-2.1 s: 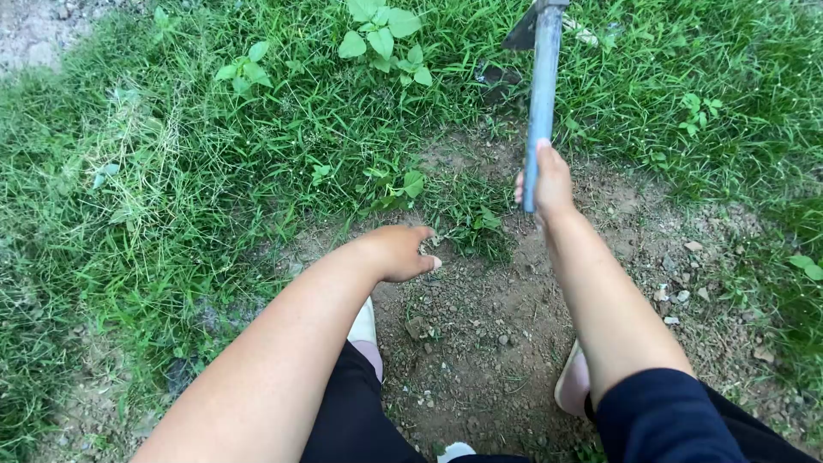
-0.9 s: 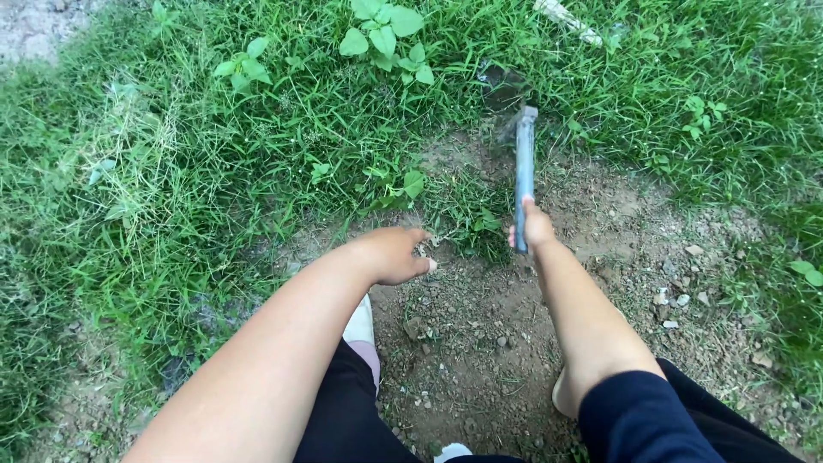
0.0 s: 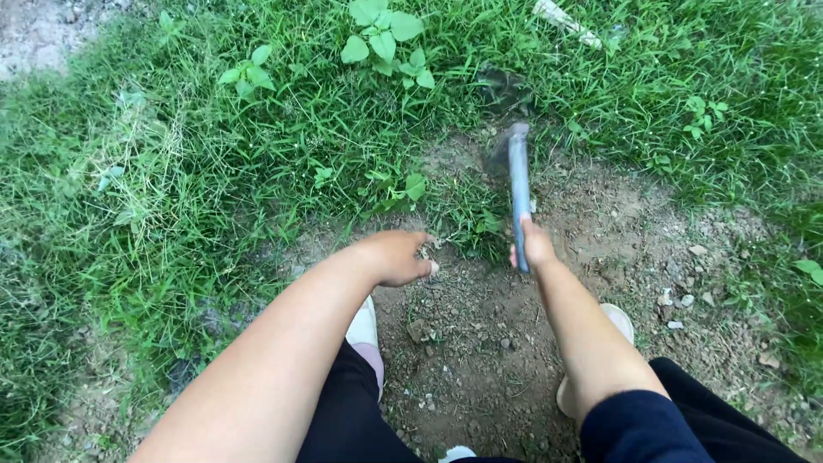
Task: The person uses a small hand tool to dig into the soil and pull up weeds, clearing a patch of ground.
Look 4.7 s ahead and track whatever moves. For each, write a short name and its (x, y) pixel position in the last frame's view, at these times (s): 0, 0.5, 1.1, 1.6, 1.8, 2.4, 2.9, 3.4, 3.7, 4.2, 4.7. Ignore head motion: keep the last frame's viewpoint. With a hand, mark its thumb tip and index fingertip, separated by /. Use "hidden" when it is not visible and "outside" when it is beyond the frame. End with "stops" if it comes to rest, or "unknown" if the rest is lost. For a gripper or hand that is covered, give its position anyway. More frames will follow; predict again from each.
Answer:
small hand hoe with gray metal handle: (519, 186) (522, 99) (494, 194) (505, 141) (497, 183) (477, 109) (484, 170) (483, 149) (496, 180) (509, 155) (557, 84)
right hand: (526, 217)/(515, 231) (525, 144)/(508, 161) (511, 222)/(504, 234) (510, 163)/(503, 178) (502, 215)/(498, 229) (488, 154)/(480, 166) (503, 202)/(497, 214) (491, 176)/(488, 190) (515, 207)/(509, 220) (515, 182)/(509, 194) (559, 138)/(541, 155)

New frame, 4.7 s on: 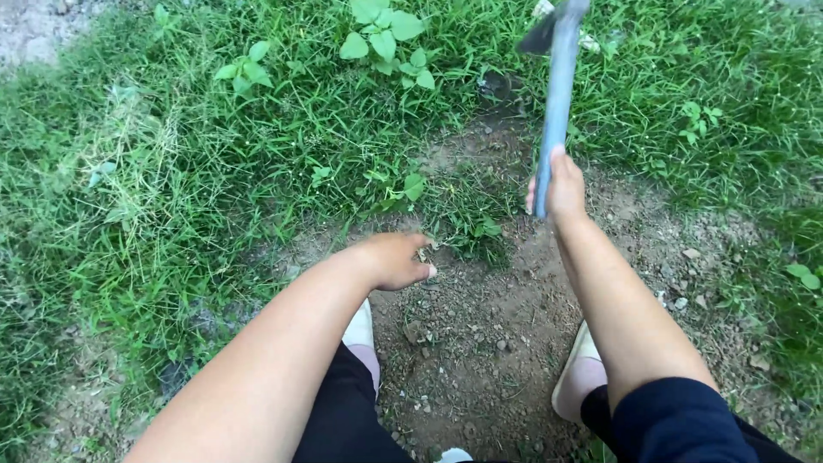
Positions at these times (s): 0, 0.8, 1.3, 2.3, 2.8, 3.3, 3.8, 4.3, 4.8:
small hand hoe with gray metal handle: (559, 95) (537, 148) (520, 188) (505, 219) (614, 123) (517, 210) (541, 185) (560, 148) (514, 194)
right hand: (561, 148)/(542, 165) (541, 194)/(531, 202) (514, 226)/(513, 241) (504, 249)/(496, 261) (594, 172)/(570, 184) (520, 241)/(515, 255) (539, 208)/(525, 223) (555, 193)/(540, 201) (513, 226)/(507, 241)

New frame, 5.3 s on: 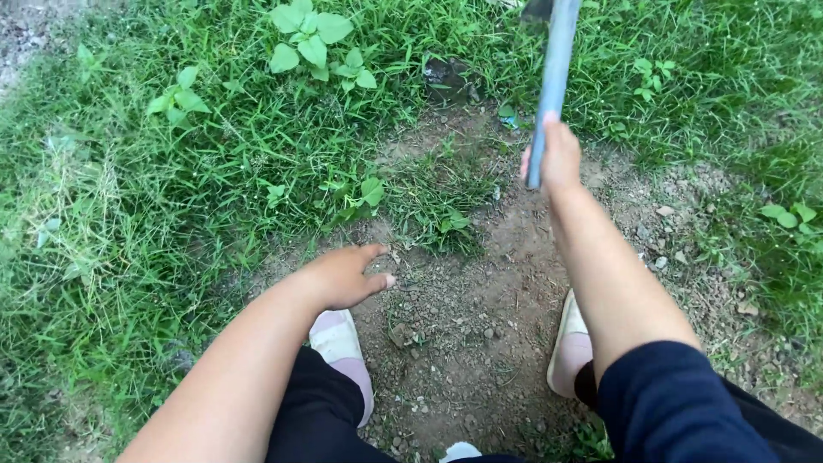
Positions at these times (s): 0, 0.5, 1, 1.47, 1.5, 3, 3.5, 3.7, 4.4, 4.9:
small hand hoe with gray metal handle: (556, 69) (506, 176) (558, 60) (505, 181) (505, 182) (508, 128) (486, 139) (440, 180) (534, 43) (540, 92)
left hand: (392, 281)/(384, 249) (394, 281)/(388, 247) (392, 282)/(387, 250) (397, 292)/(391, 258) (399, 294)/(394, 259) (443, 266)/(425, 247) (410, 256)/(399, 236) (415, 261)/(403, 239) stops
right hand: (554, 115)/(539, 132) (512, 207)/(503, 224) (558, 102)/(542, 119) (511, 211)/(503, 226) (511, 215)/(504, 227) (512, 167)/(529, 171) (476, 182)/(496, 171) (428, 216)/(445, 211) (541, 104)/(531, 108) (538, 126)/(516, 147)

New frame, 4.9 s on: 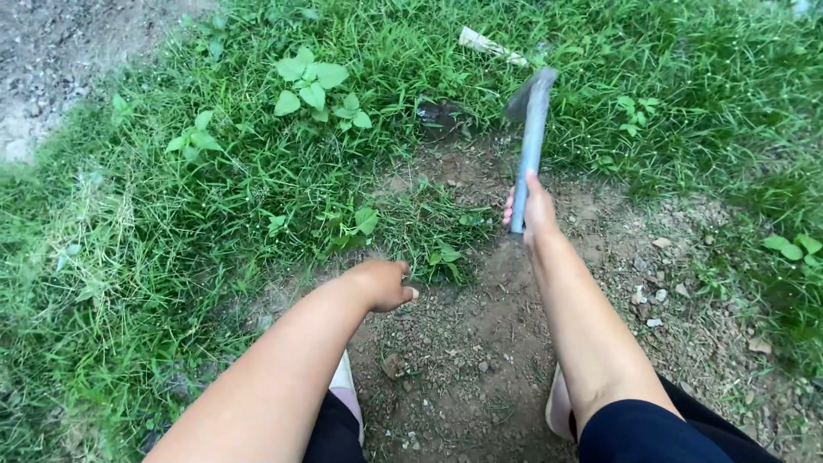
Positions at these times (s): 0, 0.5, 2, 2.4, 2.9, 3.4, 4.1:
small hand hoe with gray metal handle: (532, 139) (506, 181) (592, 104) (504, 215) (563, 119) (477, 213) (538, 208)
right hand: (532, 169)/(513, 188) (508, 207)/(498, 224) (581, 149)/(559, 164) (496, 242)/(490, 255) (556, 164)/(535, 183) (475, 241)/(468, 253) (535, 232)/(515, 246)

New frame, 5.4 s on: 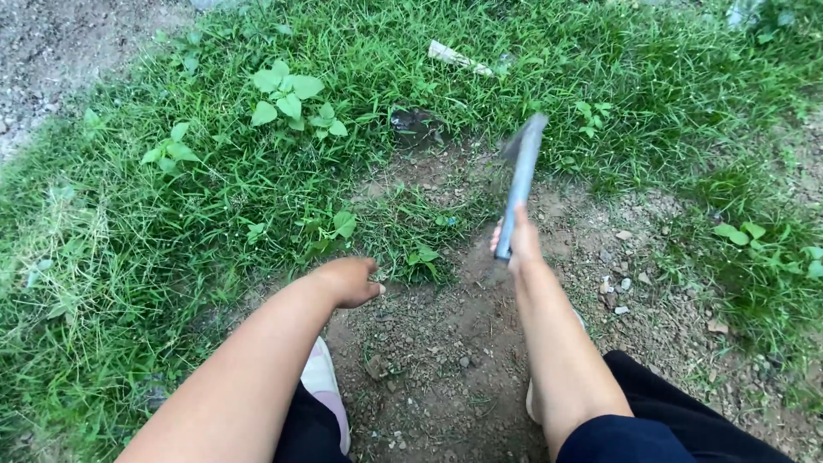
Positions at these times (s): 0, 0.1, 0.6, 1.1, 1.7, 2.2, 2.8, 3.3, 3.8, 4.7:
small hand hoe with gray metal handle: (522, 176) (559, 137) (518, 208) (563, 134) (494, 207) (552, 166) (501, 173) (514, 181) (537, 146) (562, 108)
left hand: (380, 290)/(374, 266) (376, 288)/(368, 260) (369, 289)/(360, 266) (371, 287)/(363, 264) (370, 287)/(362, 262) (371, 288)/(363, 262) (369, 292)/(362, 267) (358, 296)/(345, 274) (361, 298)/(349, 272) (356, 305)/(345, 281)
right hand: (522, 203)/(503, 221) (555, 175)/(529, 193) (516, 230)/(499, 245) (552, 177)/(528, 194) (492, 229)/(483, 241) (550, 192)/(527, 209) (502, 203)/(487, 220) (519, 207)/(509, 223) (539, 179)/(518, 200) (563, 151)/(537, 173)

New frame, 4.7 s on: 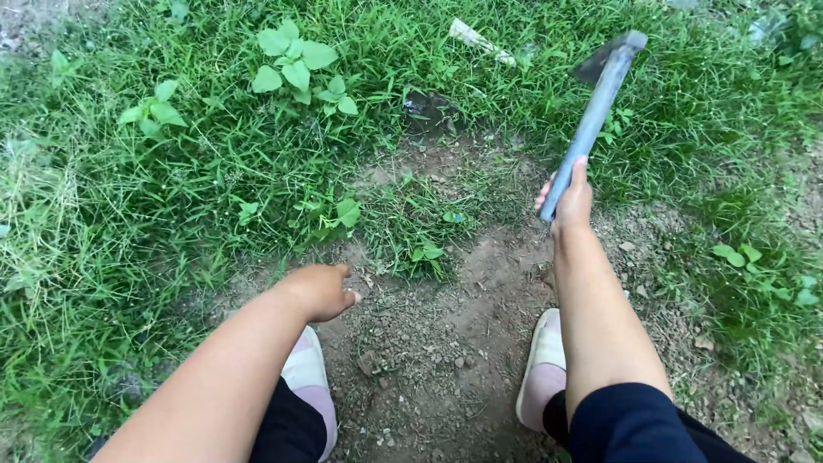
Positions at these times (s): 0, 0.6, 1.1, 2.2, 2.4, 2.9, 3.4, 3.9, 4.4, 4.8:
small hand hoe with gray metal handle: (594, 116) (469, 208) (545, 160) (479, 209) (493, 188) (506, 204) (555, 159) (460, 225) (488, 213) (412, 247)
clump of loose grass and weeds: (413, 228) (413, 228) (413, 228) (413, 228) (413, 228) (413, 228) (413, 228) (413, 228) (413, 228) (398, 248)
left hand: (357, 299)/(346, 269) (357, 295)/(347, 266) (354, 294)/(346, 265) (356, 292)/(346, 262) (362, 288)/(350, 258) (355, 283)/(348, 255) (359, 290)/(350, 258) (358, 289)/(348, 258) (354, 296)/(345, 266) (391, 296)/(381, 261)
right hand: (587, 161)/(555, 179) (476, 237)/(468, 250) (547, 183)/(526, 200) (484, 238)/(473, 250) (491, 228)/(479, 239) (498, 231)/(481, 247) (544, 195)/(522, 207) (455, 257)/(447, 265) (458, 244)/(471, 244) (399, 273)/(407, 276)

